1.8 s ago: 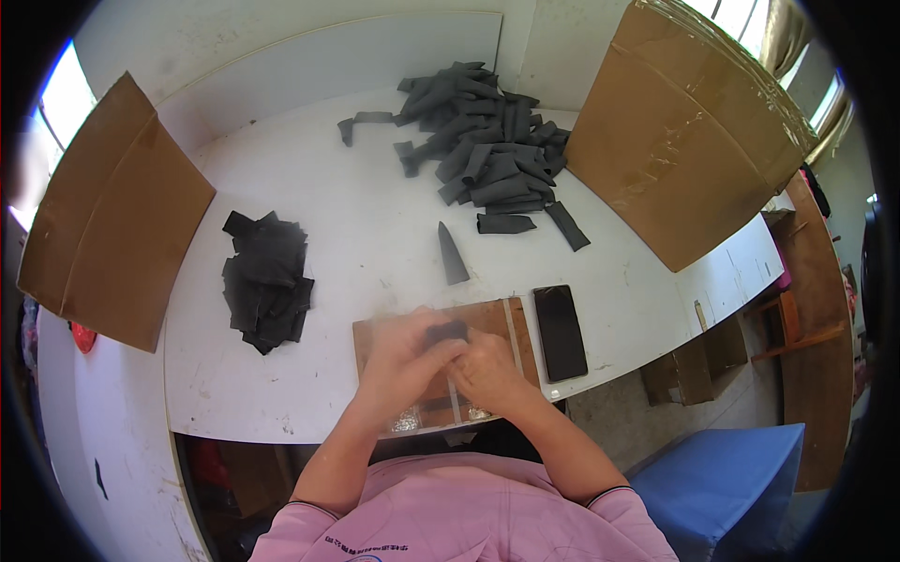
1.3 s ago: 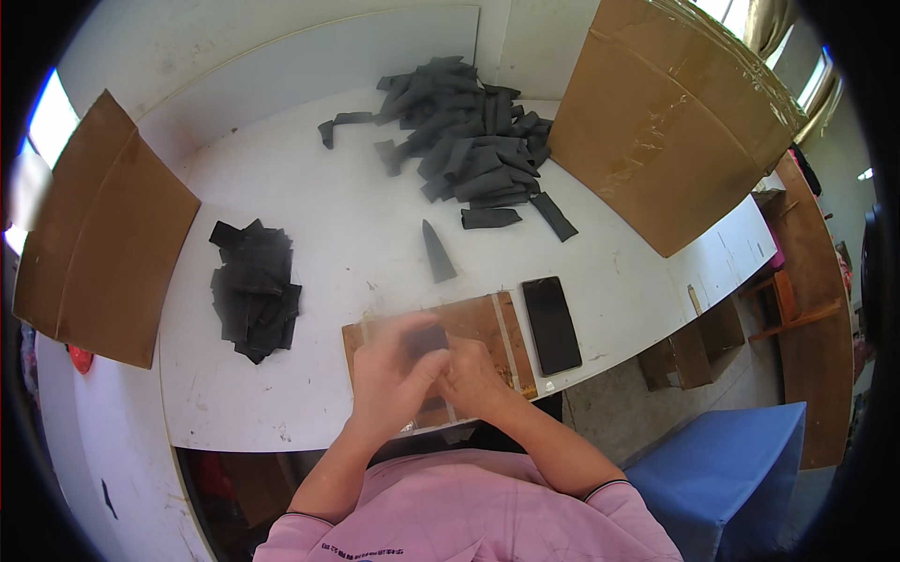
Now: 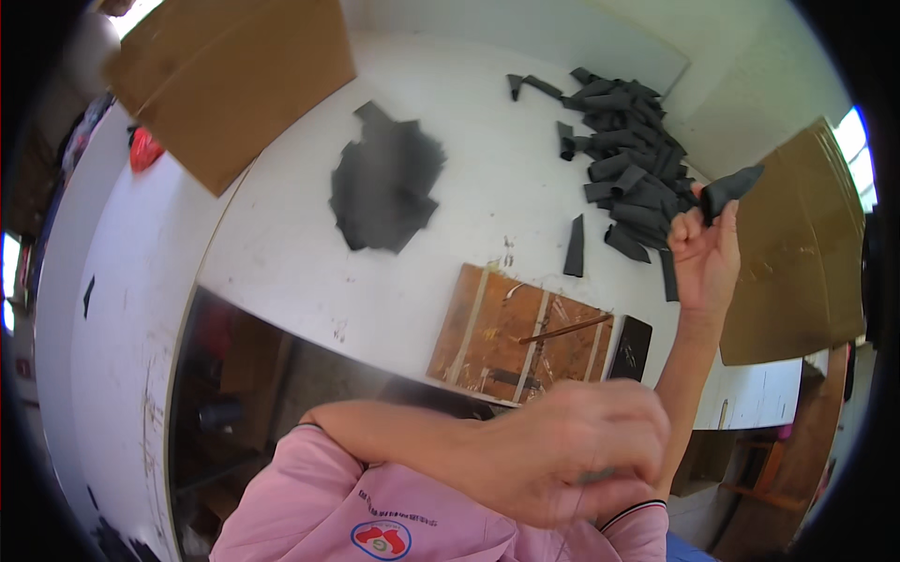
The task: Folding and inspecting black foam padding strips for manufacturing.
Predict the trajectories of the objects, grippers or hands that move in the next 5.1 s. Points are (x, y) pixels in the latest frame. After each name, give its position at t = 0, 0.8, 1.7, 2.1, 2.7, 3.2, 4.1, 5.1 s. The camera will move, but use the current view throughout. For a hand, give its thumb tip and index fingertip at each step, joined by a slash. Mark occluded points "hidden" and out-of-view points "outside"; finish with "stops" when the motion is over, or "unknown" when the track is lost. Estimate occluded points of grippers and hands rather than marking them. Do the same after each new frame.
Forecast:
bunch of flat black fabric pieces: hidden hidden hidden hidden (366, 188) (344, 192) (352, 153) (522, 290)
left hand: (638, 463)/(648, 450) (426, 179)/(412, 165) (409, 190)/(393, 185) (380, 194)/(377, 189) (368, 179)/(365, 169) (351, 173)/(354, 161) (330, 162)/(330, 148) (470, 294)/(494, 275)
right hand: (718, 217)/(692, 215) (558, 327)/(566, 318) unknown

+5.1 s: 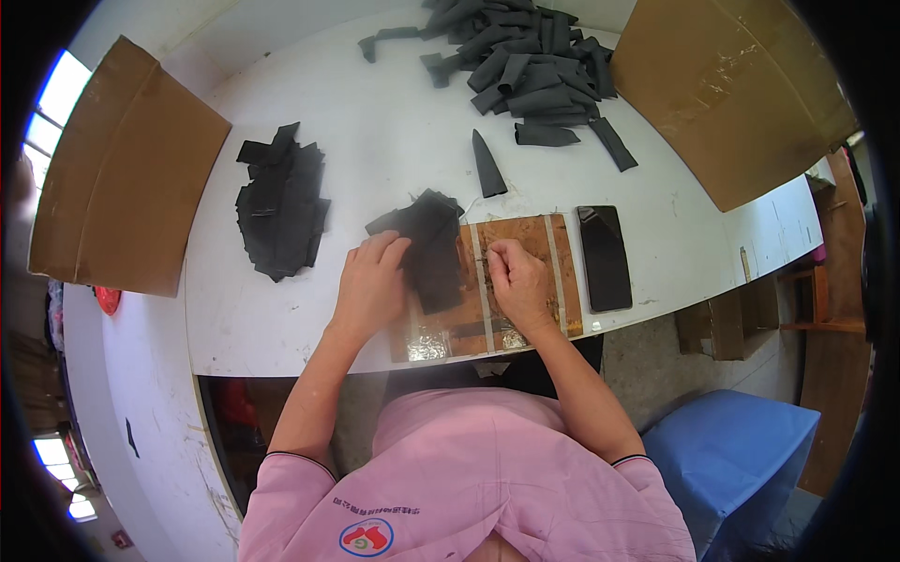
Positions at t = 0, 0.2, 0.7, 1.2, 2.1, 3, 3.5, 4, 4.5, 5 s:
black fabric sleeve: hidden hidden hidden (456, 324) (442, 337) (463, 336) (470, 330) (482, 329) (479, 332) (472, 344)
left hand: (394, 272)/(403, 243) (393, 264)/(402, 249) (406, 294)/(406, 298) (450, 339)/(448, 341) (437, 327)/(435, 326) (447, 331)/(450, 327) (453, 349)/(448, 344) (456, 350)/(458, 348) (462, 350)/(456, 342) (459, 339)/(456, 340)
right hand: (494, 257)/(496, 254) (492, 257)/(495, 254) (490, 293)/(492, 287) (458, 357)/(465, 324) (443, 360)/(450, 332) (469, 338)/(467, 338) (473, 345)/(485, 340) (483, 354)/(487, 343) (476, 349)/(493, 348) (466, 359)/(481, 350)

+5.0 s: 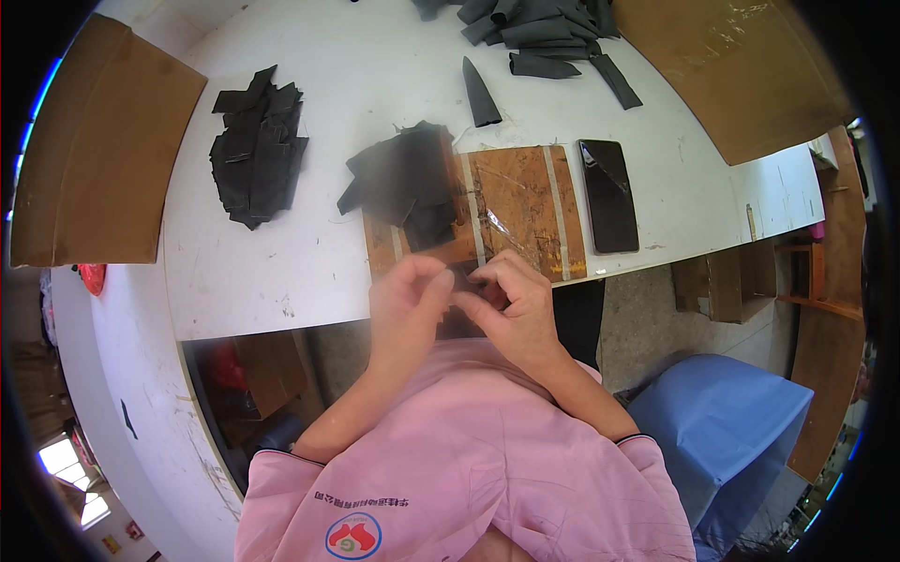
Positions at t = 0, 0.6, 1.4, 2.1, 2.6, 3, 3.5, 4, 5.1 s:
black fabric sleeve: (465, 281) (471, 282) (467, 279) (468, 278) (454, 286) (457, 284) (456, 281) (470, 278) (455, 300)
left hand: (451, 275)/(448, 276) (445, 277)/(445, 284) (440, 284)/(439, 287) (456, 301)/(449, 289) (433, 290)/(435, 284) (447, 287)/(448, 286) (458, 291)/(452, 263) (455, 273)/(456, 255) (441, 289)/(445, 257)
right hand: (459, 298)/(476, 288) (485, 295)/(483, 276) (478, 306)/(482, 292) (479, 308)/(483, 287) (470, 317)/(473, 292) (468, 294)/(470, 281) (471, 279)/(471, 274) (483, 262)/(481, 271) (470, 284)/(483, 280)

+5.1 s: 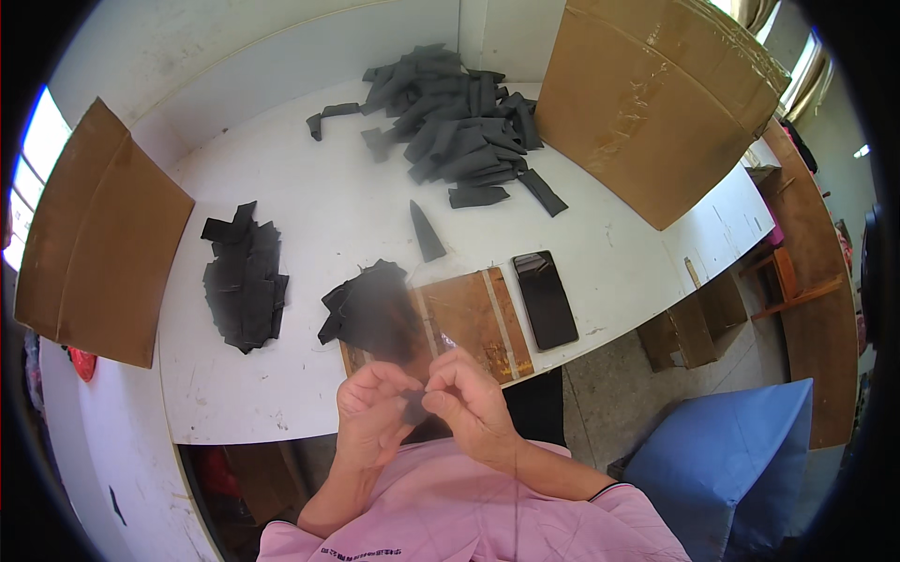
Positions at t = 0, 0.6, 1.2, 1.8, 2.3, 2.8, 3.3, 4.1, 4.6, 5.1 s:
black fabric sleeve: (415, 406) (400, 295) (398, 299) (406, 351) (374, 355) (384, 285) (417, 314) (383, 335) (415, 312) (369, 308)
left hand: (403, 400)/(403, 375) (358, 288)/(375, 261) (362, 288)/(377, 271) (400, 349)/(387, 330) (338, 344)/(351, 295) (352, 283)/(361, 259) (388, 316)/(392, 289) (361, 322)/(363, 316) (431, 318)/(425, 306) (335, 303)/(354, 295)
right hand: (424, 394)/(435, 390) (406, 275)/(408, 296) (402, 282)/(409, 302) (391, 335)/(411, 323) (377, 314)/(388, 317) (392, 274)/(397, 294) (402, 290)/(410, 305) (397, 331)/(420, 312) (409, 338)/(415, 327) (400, 332)/(426, 324)

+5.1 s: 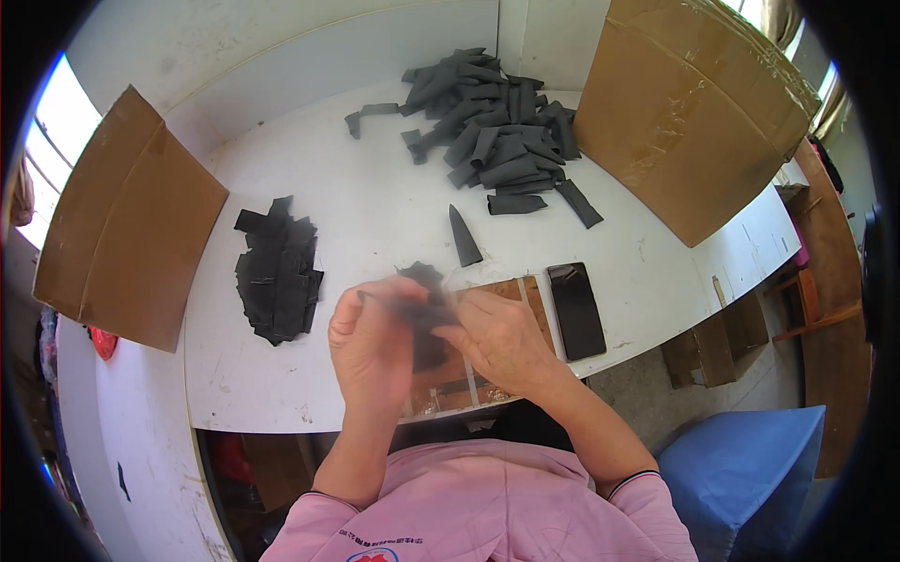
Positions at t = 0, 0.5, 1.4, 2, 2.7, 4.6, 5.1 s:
black fabric sleeve: (411, 311) (424, 327) (430, 326) (521, 208) stops
black stitched fabric sleeve: hidden hidden hidden hidden (445, 374) (520, 359) (514, 349)
left hand: (382, 306)/(401, 298) (396, 312)/(403, 307) (420, 315)/(428, 304) (426, 335)/(427, 316) (431, 432)/(443, 421) (471, 393)/(468, 391) (472, 391)/(471, 376)
right hand: (440, 336)/(466, 330) (435, 342)/(457, 339) (435, 340)/(460, 339) (502, 350)/(494, 368) (454, 394)/(444, 396) (503, 365)/(488, 368) (502, 355)/(485, 362)

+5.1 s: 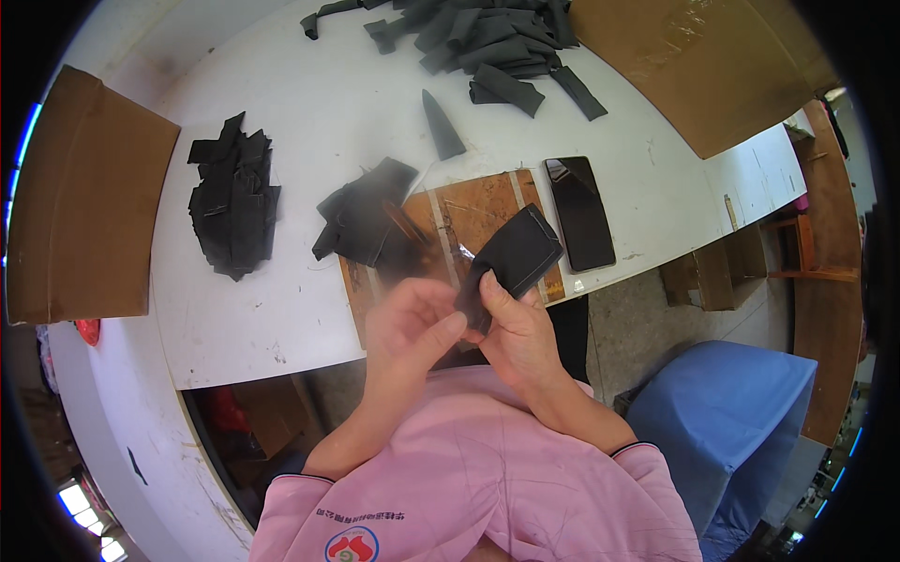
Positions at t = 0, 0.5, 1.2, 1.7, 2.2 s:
black stitched fabric sleeve: (510, 261) (513, 260) (506, 261) (445, 272) (444, 269)
left hand: (459, 319)/(456, 299) (464, 314)/(462, 304) (459, 310)/(454, 299) (430, 307)/(424, 300) (434, 306)/(422, 292)
right hand: (495, 270)/(473, 279) (499, 266)/(481, 275) (481, 285)/(470, 288) (464, 323)/(483, 303) (464, 301)/(465, 289)

